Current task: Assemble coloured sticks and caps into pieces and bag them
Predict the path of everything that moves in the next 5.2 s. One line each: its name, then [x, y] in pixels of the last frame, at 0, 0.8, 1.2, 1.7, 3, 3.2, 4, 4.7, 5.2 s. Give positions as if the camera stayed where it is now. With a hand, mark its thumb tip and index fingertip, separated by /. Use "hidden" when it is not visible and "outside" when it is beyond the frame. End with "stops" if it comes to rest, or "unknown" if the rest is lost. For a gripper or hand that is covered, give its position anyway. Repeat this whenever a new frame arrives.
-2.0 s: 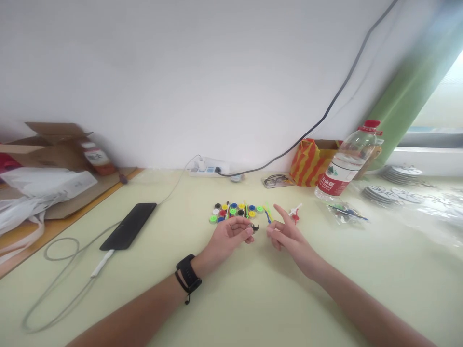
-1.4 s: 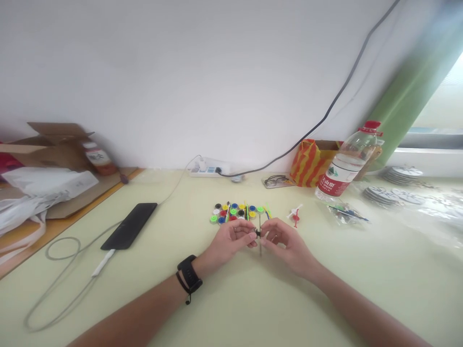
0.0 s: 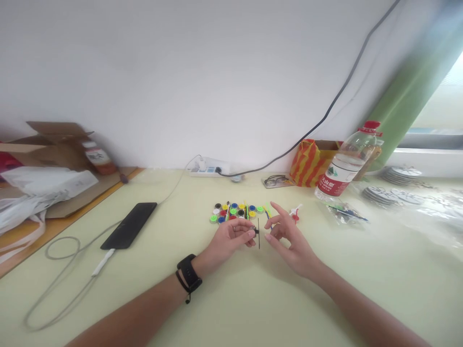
right hand: [268, 236]/[271, 206] [263, 240]/[260, 234] [272, 234]/[271, 216] [265, 238]/[263, 231] [261, 242]/[262, 236] [265, 242]/[262, 232] [267, 243]/[261, 223] [270, 236]/[283, 253] [263, 242]/[260, 233]

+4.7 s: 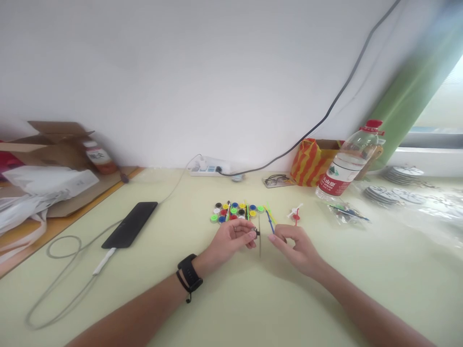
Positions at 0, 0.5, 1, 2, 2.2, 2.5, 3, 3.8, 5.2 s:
right hand: [271, 235]/[284, 252] [264, 241]/[261, 232] [270, 236]/[285, 253] [266, 240]/[269, 238] [267, 238]/[280, 251] [265, 241]/[264, 235] [269, 239]/[274, 207] [265, 241]/[262, 233] [272, 237]/[266, 220]

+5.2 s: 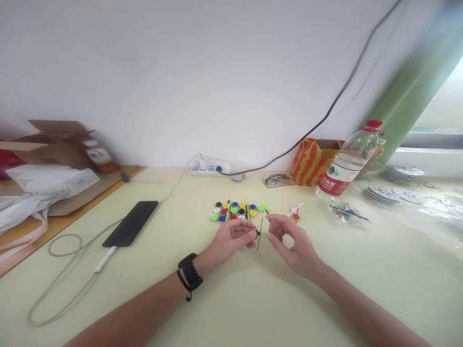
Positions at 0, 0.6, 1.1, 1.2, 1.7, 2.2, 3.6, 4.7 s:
right hand: [271, 236]/[266, 220] [265, 239]/[265, 237] [270, 238]/[275, 207] [271, 235]/[269, 226] [264, 238]/[263, 231] [265, 238]/[264, 221] [268, 233]/[272, 243] [267, 235]/[284, 252]

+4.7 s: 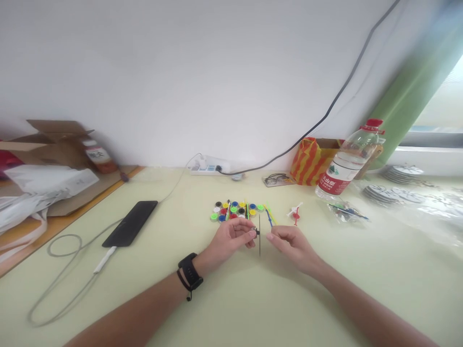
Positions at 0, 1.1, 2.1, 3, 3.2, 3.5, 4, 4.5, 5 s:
black plastic arrow stick with round cap: [258, 232] [258, 232] [258, 239] [255, 232] [256, 231] [290, 201] [304, 214] stops
left hand: [257, 233]/[255, 229] [257, 233]/[256, 230] [258, 232]/[257, 235] [262, 236]/[261, 232] [262, 237]/[262, 229] [263, 240]/[263, 234] [263, 240]/[261, 248] [261, 241]/[258, 249] [264, 248]/[262, 249]
right hand: [267, 235]/[284, 251] [266, 235]/[267, 238] [273, 226]/[269, 224] [266, 233]/[268, 241] [269, 230]/[268, 238] [309, 199]/[305, 202] [310, 207]/[311, 209] [300, 207]/[300, 207] [275, 227]/[273, 227]

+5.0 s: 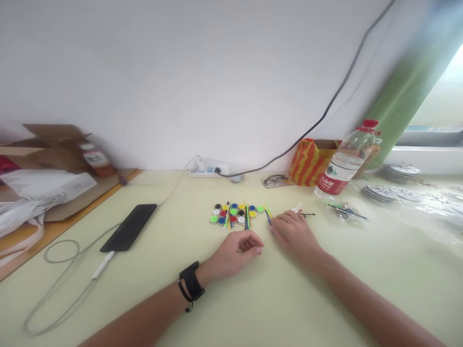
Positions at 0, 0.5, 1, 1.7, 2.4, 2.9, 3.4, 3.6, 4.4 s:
yellow plastic arrow stick with round cap: [270, 213] [270, 213] [271, 220] [272, 229] [258, 245] [251, 238] [256, 236] [255, 236] [254, 217]
left hand: [264, 250]/[262, 251] [264, 251]/[262, 252] [265, 250]/[263, 252] [262, 247]/[262, 249] [260, 252]/[258, 244] [261, 244]/[257, 235] [261, 240]/[259, 234] [260, 240]/[257, 233] [260, 235]/[261, 232]
right hand: [275, 228]/[273, 228] [274, 227]/[274, 226] [274, 230]/[266, 223] [275, 235]/[269, 239] [286, 241]/[283, 253] [268, 244]/[263, 245] [271, 242]/[263, 245] [271, 241]/[264, 245] [267, 237]/[259, 238]

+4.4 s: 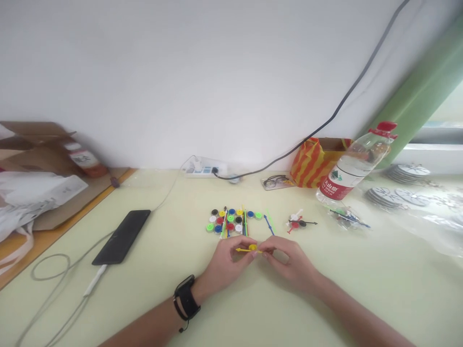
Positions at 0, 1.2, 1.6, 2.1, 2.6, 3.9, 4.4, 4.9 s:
left hand: [259, 253]/[261, 248] [260, 255]/[260, 250] [259, 253]/[260, 248] [253, 250]/[252, 244] [249, 248]/[252, 242] stops
right hand: [267, 254]/[258, 255] [267, 252]/[258, 248] [267, 257]/[255, 250] [263, 246]/[255, 243] [261, 249]/[253, 244] [263, 247]/[260, 232] [257, 253]/[258, 251] [266, 248]/[269, 230]

